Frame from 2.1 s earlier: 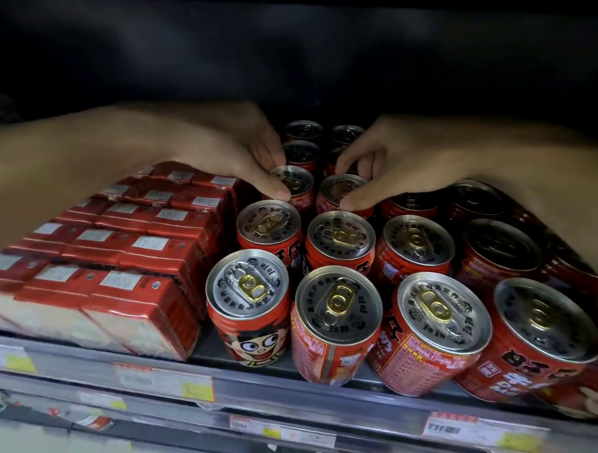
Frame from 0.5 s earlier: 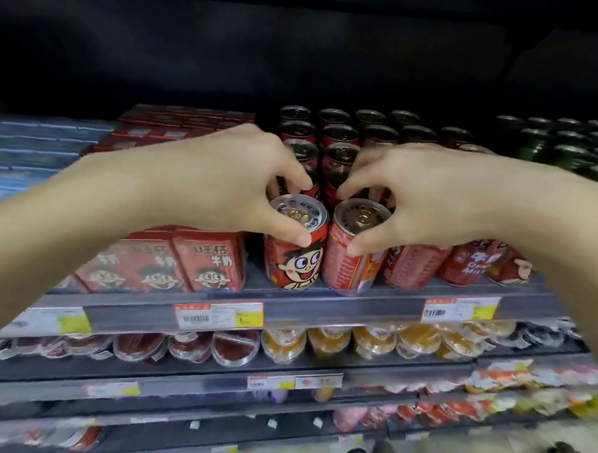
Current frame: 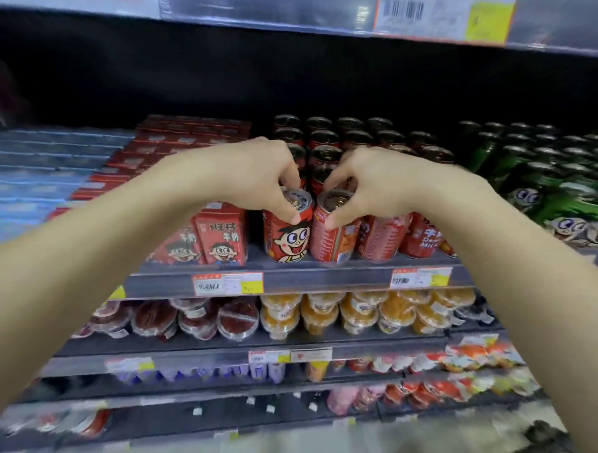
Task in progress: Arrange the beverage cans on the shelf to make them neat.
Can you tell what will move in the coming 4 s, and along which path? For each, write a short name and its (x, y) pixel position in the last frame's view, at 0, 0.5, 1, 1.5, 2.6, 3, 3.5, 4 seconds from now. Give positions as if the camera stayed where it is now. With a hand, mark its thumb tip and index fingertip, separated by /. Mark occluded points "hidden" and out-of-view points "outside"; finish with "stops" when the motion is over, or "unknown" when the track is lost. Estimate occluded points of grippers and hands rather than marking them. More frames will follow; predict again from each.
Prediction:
red cartoon-face milk can: (288, 229) (285, 234) (287, 231) (289, 230) (294, 233) (296, 233) (300, 234) (321, 245)
red cartoon-face milk can: (335, 229) (330, 235) (332, 232) (333, 232) (342, 233) (340, 233) (341, 234) (347, 240)
left hand: (303, 219)/(299, 193) (303, 224)/(292, 192) (301, 220)/(293, 178) (303, 217)/(294, 178) (308, 223)/(272, 170) (314, 217)/(271, 171) (313, 213)/(276, 173) (355, 191)/(323, 159)
right hand: (322, 223)/(321, 181) (312, 223)/(326, 193) (320, 221)/(324, 171) (327, 223)/(328, 168) (320, 218)/(332, 166) (328, 226)/(325, 168) (329, 226)/(327, 171) (397, 179)/(417, 164)

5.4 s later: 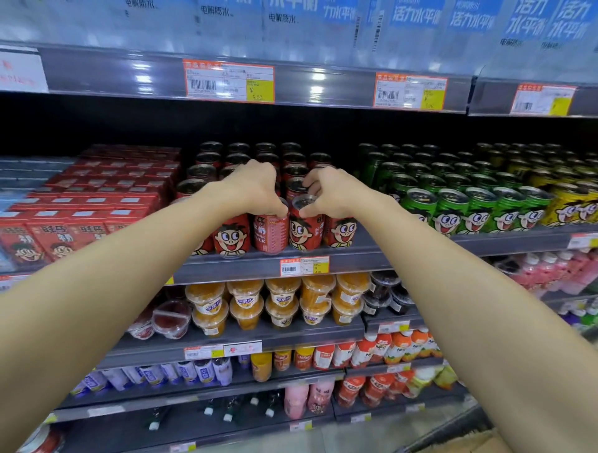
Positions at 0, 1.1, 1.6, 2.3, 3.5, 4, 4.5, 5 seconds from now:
left hand: (289, 212)/(266, 201) (292, 213)/(262, 194) (292, 214)/(266, 187) (292, 215)/(268, 184) (322, 217)/(298, 206) (321, 215)/(294, 204) (320, 216)/(296, 186) (319, 215)/(294, 195)
right hand: (298, 214)/(306, 181) (295, 214)/(301, 180) (297, 215)/(305, 182) (302, 214)/(305, 183) (330, 208)/(343, 183) (331, 210)/(345, 185) (337, 214)/(341, 183) (337, 213)/(338, 181)

